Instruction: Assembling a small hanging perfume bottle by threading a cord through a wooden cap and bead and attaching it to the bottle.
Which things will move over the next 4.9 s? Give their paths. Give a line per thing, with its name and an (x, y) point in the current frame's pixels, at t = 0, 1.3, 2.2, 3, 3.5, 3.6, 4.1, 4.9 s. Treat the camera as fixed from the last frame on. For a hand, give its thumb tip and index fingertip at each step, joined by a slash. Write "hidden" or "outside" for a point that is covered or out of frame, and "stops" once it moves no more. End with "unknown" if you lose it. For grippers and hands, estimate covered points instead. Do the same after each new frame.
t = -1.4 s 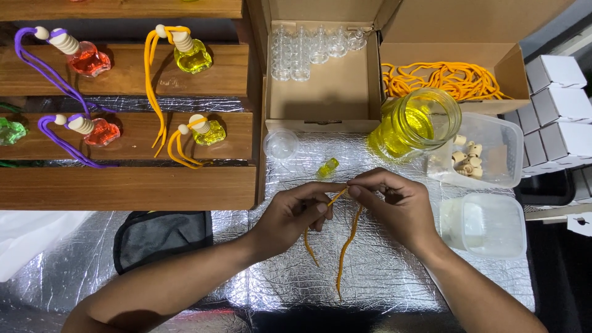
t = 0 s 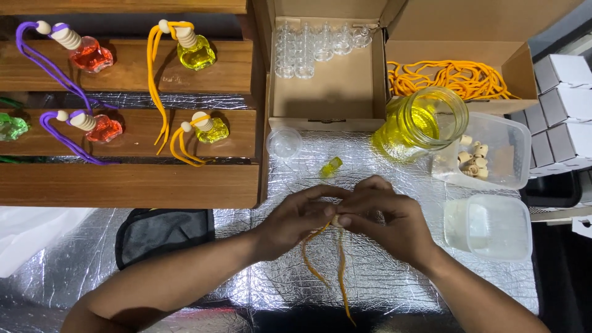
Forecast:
orange cord: (339, 242) (355, 230) (355, 229) (356, 229) (356, 230) (351, 233) (342, 238) (358, 227)
wooden bottle cap: (337, 219) (369, 180) (347, 197) (349, 194) (350, 196) (344, 207) (348, 206) (381, 170)
left hand: (333, 207)/(351, 193) (348, 266)/(350, 268) (336, 208)/(344, 190) (331, 207)/(342, 190) (327, 202)/(340, 182) (323, 195)/(339, 175) (339, 216)/(359, 208) (347, 270)/(354, 269)
right hand: (339, 220)/(339, 211) (375, 178)/(378, 178) (350, 200)/(348, 195) (352, 196)/(351, 192) (351, 198)/(350, 194) (345, 206)/(345, 203) (352, 205)/(353, 202) (386, 170)/(390, 164)

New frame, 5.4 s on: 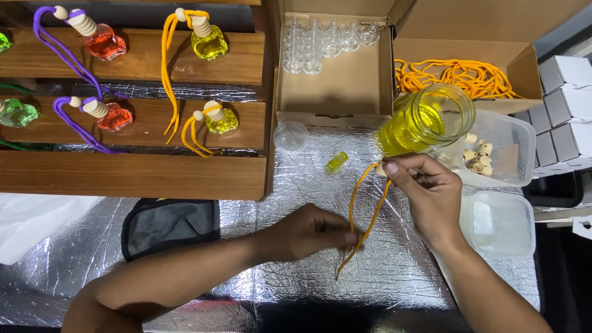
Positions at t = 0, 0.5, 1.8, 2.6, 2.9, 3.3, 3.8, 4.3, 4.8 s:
orange cord: (370, 220) (352, 226) (337, 233) (360, 225) (360, 225) (367, 224) (359, 227) (359, 227) (353, 234)
wooden bottle cap: (382, 168) (351, 191) (351, 198) (375, 169) (375, 170) (361, 179) (350, 190) (352, 188) (344, 203)
left hand: (357, 238)/(364, 243) (334, 196)/(343, 181) (340, 208)/(358, 199) (350, 276)/(352, 279) (347, 282)/(356, 275) (352, 242)/(361, 239) (335, 199)/(343, 186) (334, 200)/(346, 185) (328, 190)/(348, 176)
right hand: (386, 163)/(389, 162) (356, 192)/(357, 185) (355, 196)/(356, 192) (379, 167)/(381, 162) (379, 167)/(381, 162) (363, 180)/(363, 176) (352, 190)/(351, 184) (355, 189)/(355, 183) (344, 201)/(345, 197)

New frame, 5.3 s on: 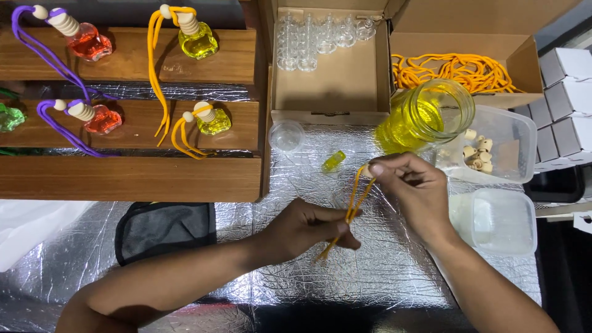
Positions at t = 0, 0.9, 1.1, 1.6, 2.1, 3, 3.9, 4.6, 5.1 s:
orange cord: (352, 211) (356, 231) (358, 227) (361, 225) (369, 229) (358, 242) (357, 211) (355, 227) (355, 231)
wooden bottle cap: (368, 170) (367, 171) (370, 169) (373, 166) (352, 193) (345, 203) (385, 164) (371, 167) (369, 170)
left hand: (346, 229)/(362, 218) (352, 282)/(349, 282) (352, 287)/(346, 284) (353, 289)/(342, 292) (340, 212)/(343, 189) (333, 197)/(351, 179) (351, 241)/(366, 248) (348, 286)/(360, 285) (347, 301)/(355, 300)
right hand: (372, 170)/(375, 166) (372, 168)/(374, 164) (376, 167)/(378, 162) (378, 165)/(382, 163) (355, 192)/(354, 185) (350, 203)/(349, 197) (394, 160)/(395, 163) (376, 165)/(377, 161) (374, 168)/(375, 165)

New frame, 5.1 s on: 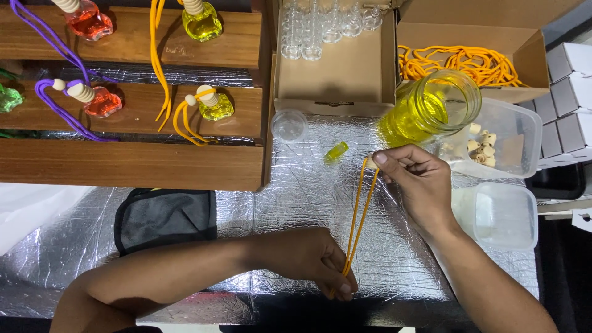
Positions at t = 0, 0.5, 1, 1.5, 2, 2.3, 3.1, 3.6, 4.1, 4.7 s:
orange cord: (357, 222) (358, 223) (356, 226) (357, 224) (363, 192) (366, 194) (359, 199) (356, 205) stops
wooden bottle cap: (372, 162) (369, 160) (364, 157) (364, 159) (385, 190) (387, 186) (360, 176) (361, 173) (354, 175) (352, 178)
small glass bottle of yellow perfume: (336, 152) (336, 152) (336, 152) (336, 152) (336, 152) (337, 154) (345, 193) (345, 184) (345, 189) (344, 192)
left hand: (348, 292)/(356, 291) (354, 295)/(360, 299) (360, 291)/(362, 298) (362, 282)/(363, 289) (320, 195)/(344, 182) (325, 190)/(345, 164) (345, 208)/(335, 183) (341, 197)/(349, 174) (336, 190)/(351, 178) (343, 210)/(343, 181)
right hand: (377, 159)/(379, 157) (375, 158)/(376, 153) (369, 155)/(370, 150) (370, 157)/(370, 152) (393, 180)/(386, 177) (394, 176)/(390, 171) (364, 175)/(366, 165) (367, 174)/(368, 164) (359, 179)/(359, 167) (353, 186)/(354, 172)

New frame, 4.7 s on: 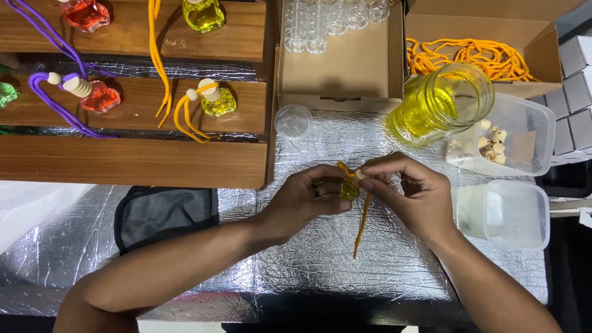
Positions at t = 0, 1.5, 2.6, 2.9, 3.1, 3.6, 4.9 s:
left hand: (350, 208)/(350, 178) (350, 205)/(353, 176) (349, 188)/(346, 182) (348, 198)/(348, 178) (352, 203)/(351, 185) (346, 189)/(346, 181) (351, 205)/(353, 182)

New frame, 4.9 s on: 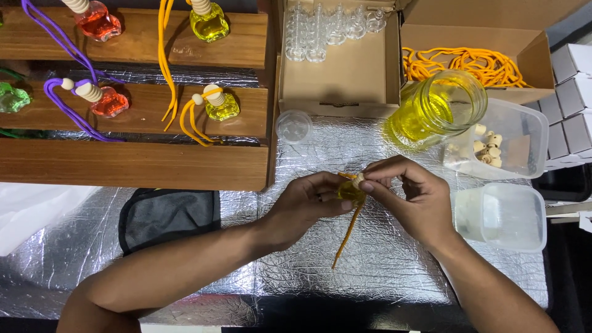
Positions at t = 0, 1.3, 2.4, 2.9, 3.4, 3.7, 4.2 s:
orange cord: (355, 215) (343, 238) (345, 188) (345, 198) stops
wooden bottle cap: (359, 180) (362, 183) (364, 189) (367, 196) (363, 196) (361, 198) (360, 201)
small glass bottle of yellow perfume: (350, 192) (348, 196) (352, 206) (353, 215) (351, 211) stops
left hand: (350, 206)/(352, 185) (340, 179)/(362, 193) (346, 200)/(361, 209) (349, 209)/(367, 211) (348, 209)/(363, 198) (345, 210)/(359, 197) (341, 212)/(353, 198)
right hand: (364, 185)/(368, 175) (357, 191)/(356, 179) (363, 195)/(354, 180) (362, 202)/(354, 194) (357, 203)/(354, 193) (354, 205)/(352, 197) (353, 207)/(351, 197)

